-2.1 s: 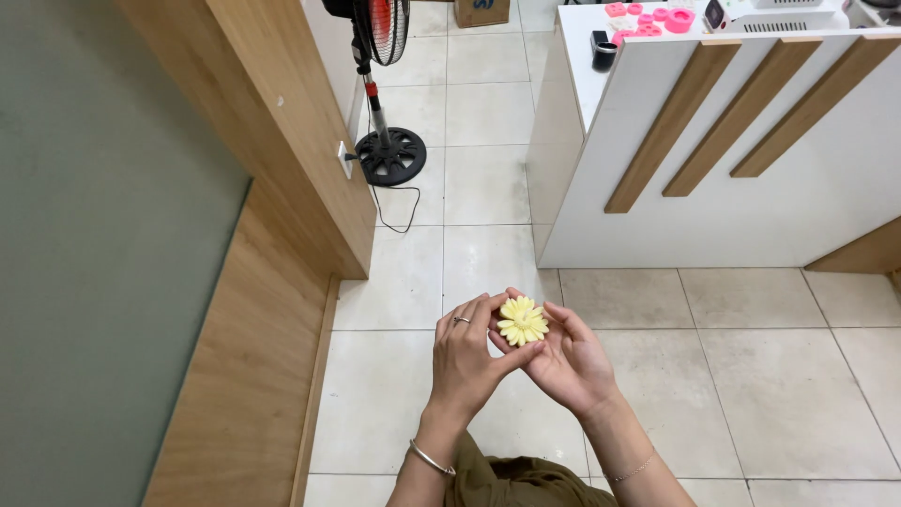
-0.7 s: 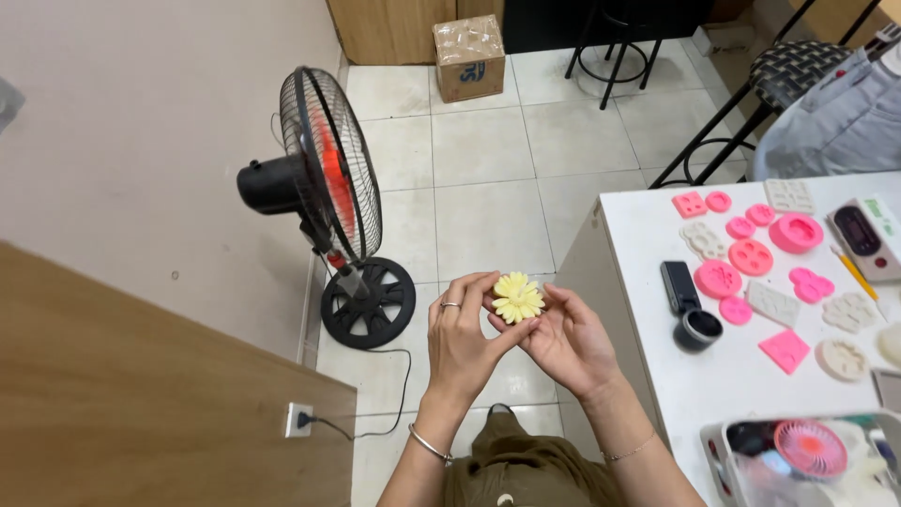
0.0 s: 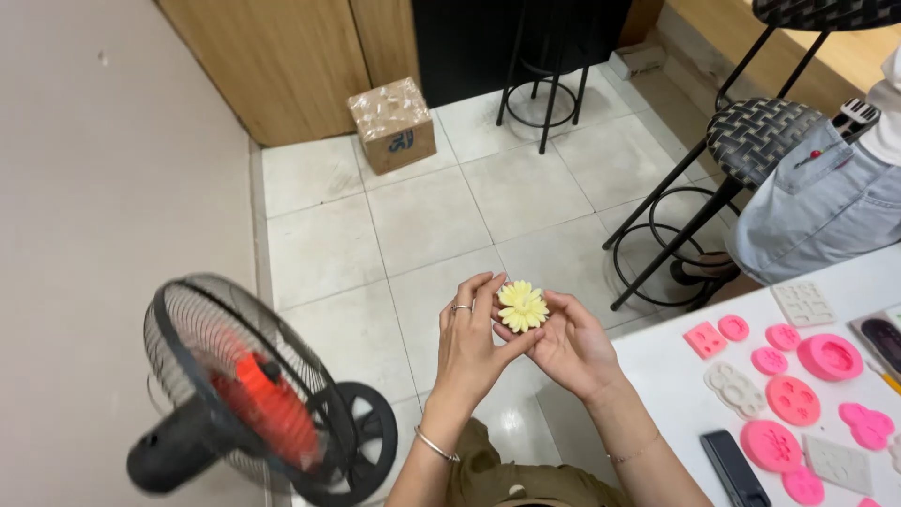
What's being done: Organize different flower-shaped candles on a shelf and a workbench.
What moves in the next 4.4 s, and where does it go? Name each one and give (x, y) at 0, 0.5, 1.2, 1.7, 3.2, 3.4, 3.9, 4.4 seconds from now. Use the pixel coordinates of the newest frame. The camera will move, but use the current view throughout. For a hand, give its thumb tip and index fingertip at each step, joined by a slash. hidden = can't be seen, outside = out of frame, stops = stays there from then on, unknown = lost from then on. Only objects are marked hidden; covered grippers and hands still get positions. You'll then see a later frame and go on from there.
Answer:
yellow daisy candle: (522, 306) (509, 174) (568, 31) outside outside outside outside outside
left hand: (540, 334)/(502, 277) (509, 172)/(495, 136) (574, 14)/outside outside outside outside outside outside
right hand: (550, 295)/(510, 291) (527, 153)/(498, 152) (589, 8)/(566, 14) outside outside outside outside outside

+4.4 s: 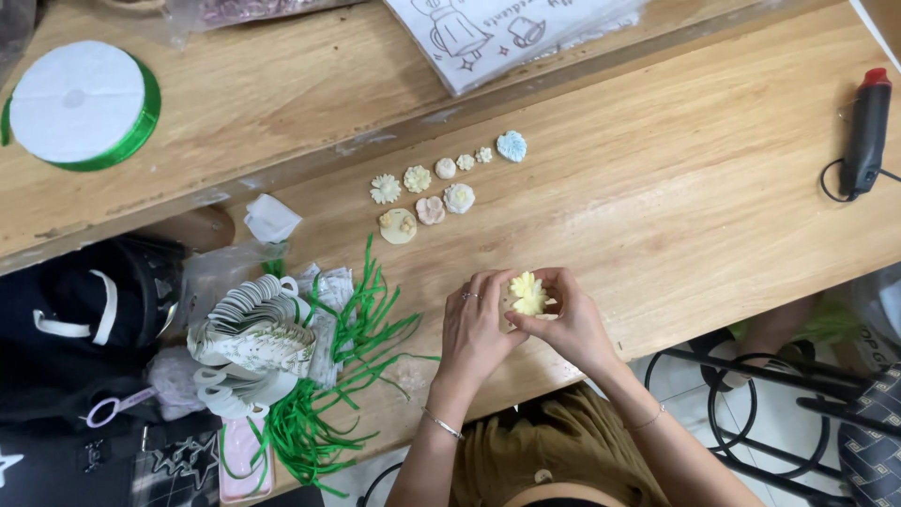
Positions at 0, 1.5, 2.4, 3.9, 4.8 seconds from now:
yellow daisy candle: (528, 294) (486, 185) (486, 185) hidden hidden
left hand: (526, 327)/(511, 271) (492, 330)/(479, 305) (461, 405)/(429, 397) outside outside
right hand: (513, 314)/(536, 276) (501, 225)/(509, 202) (444, 317)/(433, 320) outside outside

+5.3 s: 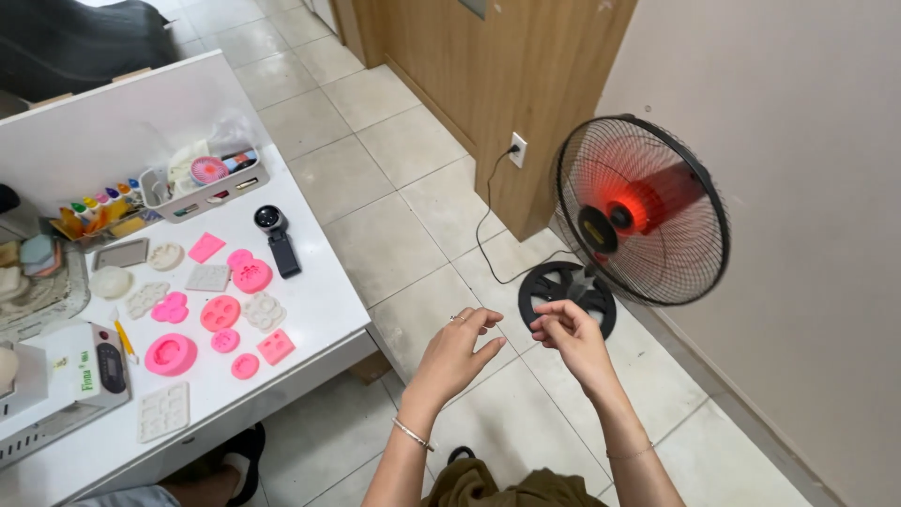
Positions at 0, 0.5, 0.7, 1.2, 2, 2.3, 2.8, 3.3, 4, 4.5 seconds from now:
left hand: (504, 342)/(497, 323) (459, 194)/(450, 185) (449, 144)/(440, 139) (402, 79)/(395, 77) outside outside outside outside outside outside
right hand: (546, 316)/(537, 311) (481, 183)/(473, 183) (466, 135)/(458, 136) (426, 82)/(421, 86) outside outside outside outside outside outside

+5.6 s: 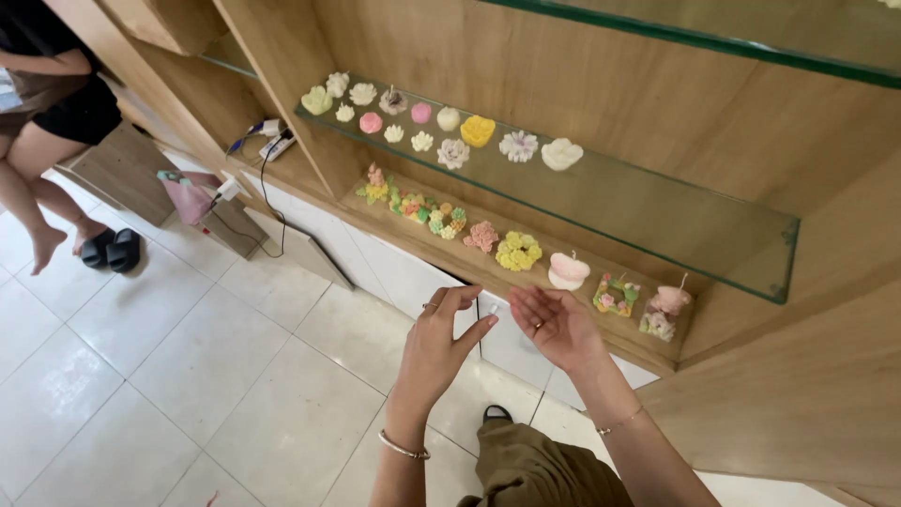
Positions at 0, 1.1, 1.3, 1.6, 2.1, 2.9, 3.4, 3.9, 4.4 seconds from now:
white flat-petalled flower candle: (562, 154) (562, 154) (562, 154) (574, 161) (575, 286) outside outside outside outside
left hand: (493, 320)/(475, 292) (578, 174)/(584, 135) (580, 176)/(585, 137) (572, 196)/(591, 146) (561, 301)/(599, 264) outside outside outside unknown
right hand: (549, 290)/(533, 290) (560, 231)/(553, 210) (559, 235)/(554, 213) (558, 263)/(555, 245) (604, 330)/(586, 297) outside outside outside outside

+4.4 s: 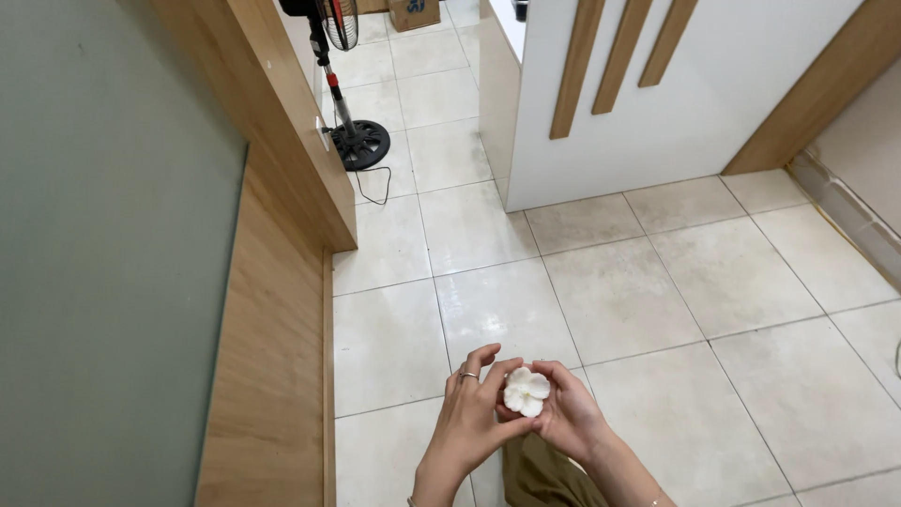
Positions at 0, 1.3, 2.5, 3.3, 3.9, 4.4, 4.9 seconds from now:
white flat-petalled flower candle: (525, 392) (423, 20) outside outside outside outside outside
left hand: (536, 426)/(516, 362) (434, 27)/(418, 13) outside outside outside outside outside
right hand: (542, 364)/(513, 369) (444, 32)/(423, 36) outside outside outside outside outside

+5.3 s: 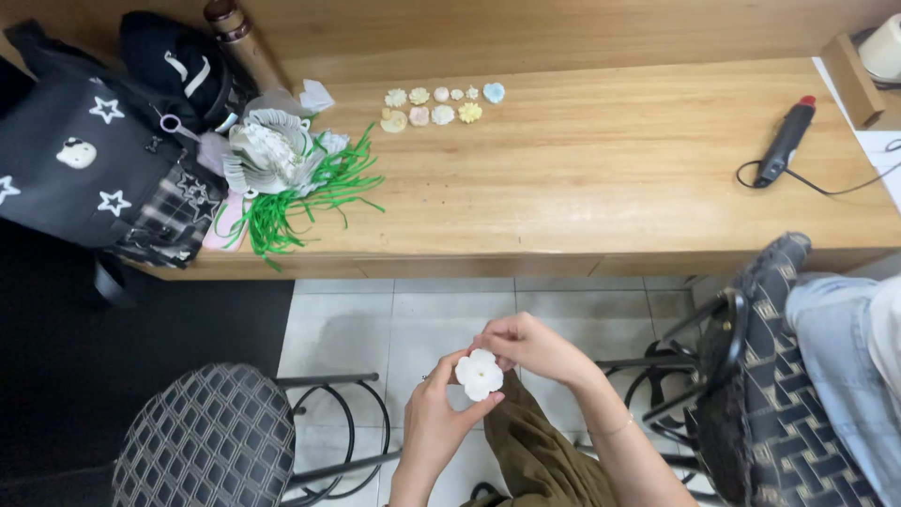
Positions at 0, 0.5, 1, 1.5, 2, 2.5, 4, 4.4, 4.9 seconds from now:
white flat-petalled flower candle: (479, 375) (463, 185) (462, 132) (485, 110) (500, 101) (494, 106) stops
left hand: (500, 398)/(468, 352) (473, 233)/(453, 198) (474, 178)/(466, 148) (436, 184)/(437, 158) (417, 180)/(415, 167) (424, 189)/(421, 175) (454, 200)/(444, 190) (475, 209)/(460, 205) (412, 262)/(393, 264)
right hand: (481, 342)/(476, 356) (468, 218)/(460, 179) (459, 171)/(477, 150) (482, 146)/(506, 126) (494, 126)/(519, 110) (487, 128)/(512, 111) (496, 153)/(512, 125) (505, 151)/(514, 133) (443, 229)/(438, 230)

